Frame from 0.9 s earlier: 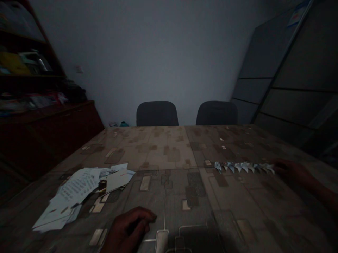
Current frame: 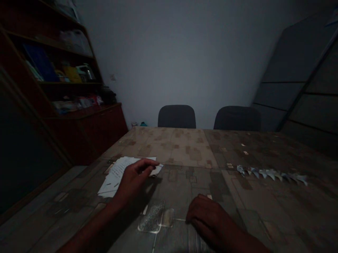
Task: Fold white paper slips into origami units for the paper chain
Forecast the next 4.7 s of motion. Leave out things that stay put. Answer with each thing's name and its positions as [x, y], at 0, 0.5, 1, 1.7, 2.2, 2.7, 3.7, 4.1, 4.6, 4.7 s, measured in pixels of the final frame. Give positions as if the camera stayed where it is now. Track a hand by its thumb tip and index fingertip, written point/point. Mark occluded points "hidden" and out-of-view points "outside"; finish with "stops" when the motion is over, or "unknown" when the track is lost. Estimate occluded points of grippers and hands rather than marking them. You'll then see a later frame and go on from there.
white printed paper slip: hidden hidden hidden hidden [125, 168] [122, 171] [122, 168] [121, 164] [156, 185] [167, 195]
left hand: [153, 168]/[157, 167] [129, 172]/[132, 165] [131, 180]/[133, 166] [128, 179]/[131, 167] [123, 170]/[125, 171] [120, 184]/[124, 177] [121, 167]/[121, 164] [117, 161]/[115, 163] [150, 181]/[147, 182] [162, 192]/[158, 194]
right hand: [195, 219]/[188, 226] [165, 230]/[161, 235] [162, 229]/[161, 234] [166, 228]/[160, 235] [165, 229]/[160, 235] [169, 228]/[160, 235] [168, 228]/[160, 235] [168, 228]/[160, 236] [176, 196]/[172, 183] [175, 197]/[172, 188]

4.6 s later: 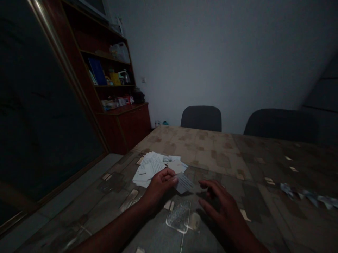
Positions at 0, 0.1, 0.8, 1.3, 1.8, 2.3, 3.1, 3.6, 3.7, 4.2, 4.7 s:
white printed paper slip: [183, 184] [194, 197] [219, 228] [223, 237] [223, 234] stops
left hand: [178, 179]/[174, 179] [190, 193]/[184, 193] [196, 221]/[201, 223] [204, 242]/[208, 238] outside outside outside outside outside outside outside
right hand: [204, 200]/[199, 186] [203, 201]/[200, 191] [230, 246]/[227, 245] [236, 250]/outside [229, 235]/[235, 247] [230, 235]/[237, 246] [229, 234]/[237, 245] [230, 234]/[237, 244] [230, 234]/[238, 244] [231, 234]/[237, 242] [242, 242]/[235, 240]

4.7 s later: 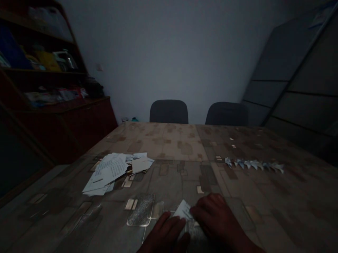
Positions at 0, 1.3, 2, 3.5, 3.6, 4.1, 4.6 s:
left hand: [184, 237]/[187, 228] outside/[190, 238] outside/[190, 239] [175, 252]/[177, 232] [176, 248]/[177, 232] [175, 246]/[178, 234] [183, 216]/[179, 213]
right hand: [196, 213]/[191, 213] [201, 223]/[194, 227] [199, 225]/[193, 224] [189, 214]/[191, 216] [187, 213]/[189, 214] [204, 215]/[202, 211] [191, 221]/[188, 212]

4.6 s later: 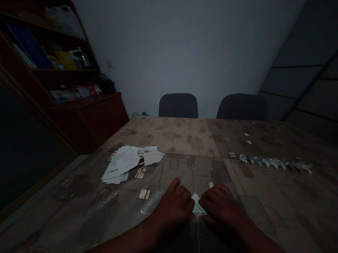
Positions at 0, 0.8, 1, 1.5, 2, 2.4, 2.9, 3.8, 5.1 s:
white printed paper slip: [196, 204] [196, 210] [197, 210] [197, 214] [205, 197] [198, 206] [194, 207] stops
left hand: [194, 209]/[190, 207] [191, 209]/[195, 214] [188, 207]/[192, 213] [187, 208]/[192, 214] [177, 189]/[182, 193] [189, 197]/[192, 185] [188, 198]/[190, 186] [189, 205]/[192, 207] [188, 199]/[186, 204]
right hand: [202, 215]/[199, 206] [205, 203]/[202, 209] [211, 198]/[210, 204] [204, 200]/[204, 207] [214, 187]/[217, 199] [209, 192]/[212, 207] [206, 216]/[197, 202] [203, 204]/[202, 209] [206, 210]/[200, 204]

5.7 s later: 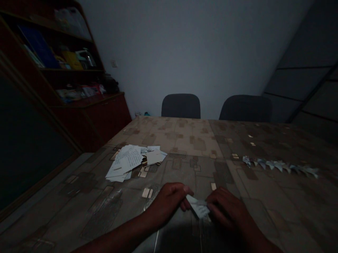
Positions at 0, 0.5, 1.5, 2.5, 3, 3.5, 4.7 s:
white printed paper slip: [199, 207] [199, 200] [201, 208] [200, 204] [199, 204] [199, 204] [203, 204]
left hand: [191, 190]/[193, 200] [193, 207]/[197, 201] [191, 213]/[186, 216] [190, 208]/[188, 209] [189, 206]/[188, 209] [192, 206]/[191, 206] [197, 214]/[198, 214]
right hand: [211, 203]/[209, 211] [212, 206]/[209, 209] [212, 211]/[210, 217] [206, 202]/[213, 209] [207, 202]/[213, 208] [207, 202]/[212, 207] [219, 202]/[217, 188]

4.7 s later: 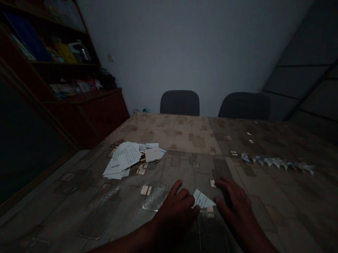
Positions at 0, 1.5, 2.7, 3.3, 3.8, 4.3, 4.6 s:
left hand: [196, 210]/[197, 210] [190, 212]/[192, 216] [193, 202]/[190, 201] [191, 204]/[185, 204] [190, 202]/[187, 202] [188, 199]/[187, 202] [185, 199]/[195, 200]
right hand: [218, 197]/[216, 184] [206, 204]/[202, 186] [209, 207]/[200, 199] [207, 206]/[199, 200] [206, 208]/[200, 200] [206, 210]/[200, 200] [204, 205]/[199, 197]

